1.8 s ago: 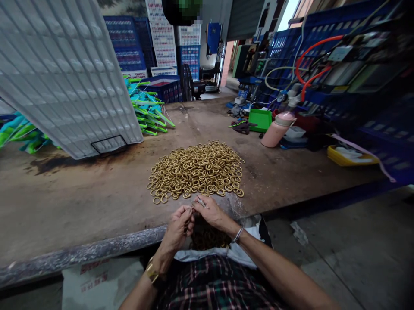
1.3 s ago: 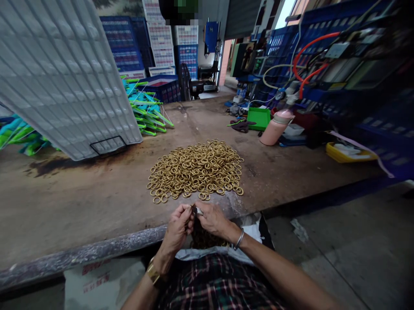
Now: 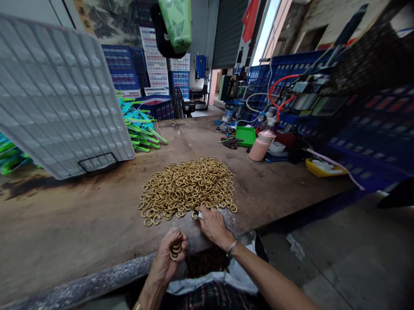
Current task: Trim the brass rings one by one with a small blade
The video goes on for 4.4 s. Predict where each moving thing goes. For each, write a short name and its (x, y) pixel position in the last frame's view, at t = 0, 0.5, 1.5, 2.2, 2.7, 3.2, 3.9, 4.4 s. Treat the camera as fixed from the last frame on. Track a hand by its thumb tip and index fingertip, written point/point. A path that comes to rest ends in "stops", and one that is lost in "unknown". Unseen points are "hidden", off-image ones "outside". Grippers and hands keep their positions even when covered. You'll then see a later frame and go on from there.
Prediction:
small trimming blade: (199, 214) (199, 216) (194, 225) (190, 235) (198, 221) (197, 212) (197, 212) (195, 221)
brass ring: (195, 216) (186, 224) (185, 234) (184, 235) (186, 240) hidden hidden hidden
brass ring: hidden hidden hidden (194, 217) (194, 217) (195, 217) (194, 216) (184, 227)
left hand: (180, 231)/(178, 233) (184, 229)/(185, 228) (184, 232)/(186, 237) (184, 232)/(185, 239) (186, 239)/(187, 243) (176, 233)/(178, 233) (181, 227)/(181, 230) (187, 226)/(188, 234)
right hand: (202, 217)/(200, 214) (189, 219)/(190, 226) (187, 227)/(186, 233) (195, 238)/(189, 237) (202, 227)/(198, 224) (199, 216)/(197, 213) (201, 215)/(199, 213) (190, 220)/(189, 224)

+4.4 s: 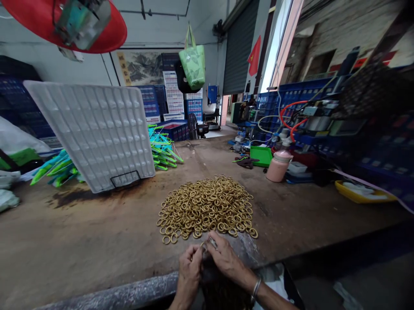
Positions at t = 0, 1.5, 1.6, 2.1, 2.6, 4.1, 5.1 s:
small trimming blade: (213, 243) (210, 253) (210, 255) (208, 258) (208, 256) hidden (209, 240)
brass ring: (217, 239) (217, 239) (217, 239) (217, 239) (217, 239) hidden (197, 240)
right hand: (208, 241)/(206, 245) (215, 258)/(208, 259) stops

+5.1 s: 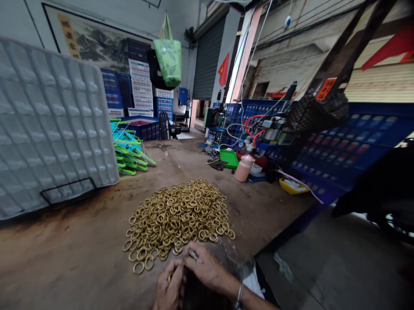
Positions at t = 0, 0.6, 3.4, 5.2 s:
small trimming blade: (193, 255) (212, 269) (226, 226) (217, 241)
handful of brass rings: (170, 278) (185, 309) hidden hidden
brass ring: (182, 261) (205, 290) hidden hidden
brass ring: hidden hidden (221, 231) (208, 246)
left hand: (185, 260)/(186, 272) (201, 290)/(202, 305) outside (209, 250)/(206, 251)
right hand: (187, 258)/(187, 260) (204, 274)/(203, 281) (227, 227)/(221, 219) (212, 244)/(206, 241)

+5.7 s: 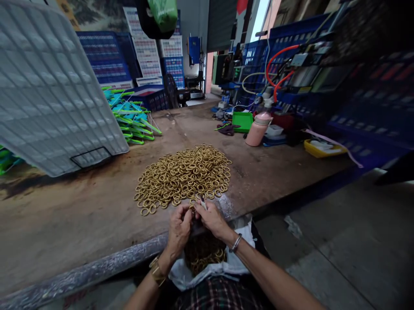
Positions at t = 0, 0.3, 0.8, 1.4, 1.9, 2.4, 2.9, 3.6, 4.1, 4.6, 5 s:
small trimming blade: (203, 203) (200, 202) (197, 203) (192, 215) (191, 215) (196, 205) (192, 211) (193, 209) (192, 209) (191, 216) (189, 217)
brass ring: (193, 209) (190, 210) (188, 212) (186, 214) (186, 214) (185, 212) (184, 215) (186, 215) (184, 217) stops
left hand: (193, 210)/(196, 210) (190, 208)/(192, 215) (186, 213)/(189, 218) (184, 213)/(186, 219) (184, 214)/(186, 220) (182, 213)/(183, 218) (181, 213)/(181, 215) (184, 214)/(187, 219) (183, 216)/(186, 220) stops
right hand: (195, 203)/(196, 212) (192, 206)/(192, 209) (190, 208)/(189, 212) (197, 220)/(190, 219) (197, 220)/(190, 216) (188, 208)/(188, 219) (187, 212)/(185, 215) (187, 210)/(192, 216) (185, 211)/(187, 217) (192, 218)/(189, 220) (193, 221)/(187, 219)

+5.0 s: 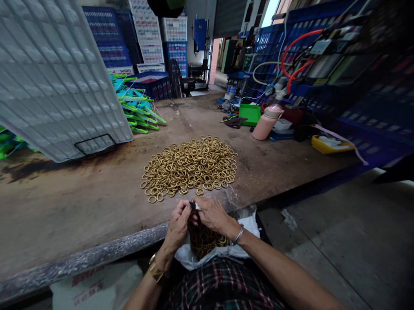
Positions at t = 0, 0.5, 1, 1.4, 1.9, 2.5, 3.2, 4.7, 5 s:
small trimming blade: (197, 206) (198, 196) (183, 190) (195, 185) (197, 189) (195, 192) (192, 199) (184, 192) (195, 188)
brass ring: hidden hidden hidden (191, 186) (187, 195) (186, 199) (185, 199) hidden hidden
left hand: (191, 204)/(193, 209) (193, 209)/(195, 213) (176, 205)/(177, 207) (180, 198)/(179, 198) (186, 195)/(187, 198) (185, 198)/(188, 203) (183, 199)/(184, 204) (169, 201)/(172, 201) (174, 199)/(174, 200)
right hand: (200, 209)/(195, 207) (203, 203)/(199, 201) (188, 193)/(184, 190) (192, 187)/(190, 190) (188, 190)/(191, 196) (186, 195)/(189, 200) (192, 200)/(189, 203) (189, 195)/(186, 192) (189, 189)/(188, 192)

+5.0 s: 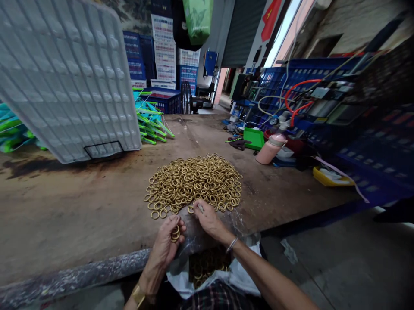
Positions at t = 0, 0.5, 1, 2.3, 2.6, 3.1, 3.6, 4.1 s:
small trimming blade: (201, 208) (201, 211) (202, 212) (191, 210) (190, 214) (197, 214) (202, 212) (203, 214)
brass ring: (191, 209) (190, 219) (193, 219) hidden hidden hidden hidden hidden
left hand: (180, 218)/(179, 219) (189, 219)/(189, 225) (191, 220)/(192, 227) (180, 221)/(180, 226) (179, 222)/(178, 223) (189, 218)/(188, 223) (191, 219)/(191, 223) (194, 221)/(194, 224)
right hand: (195, 208)/(193, 211) (192, 213)/(194, 219) (196, 213)/(195, 221) (192, 214)/(192, 208) (196, 217)/(193, 212) (191, 220)/(194, 223) (194, 212)/(195, 222) (195, 215)/(197, 222)

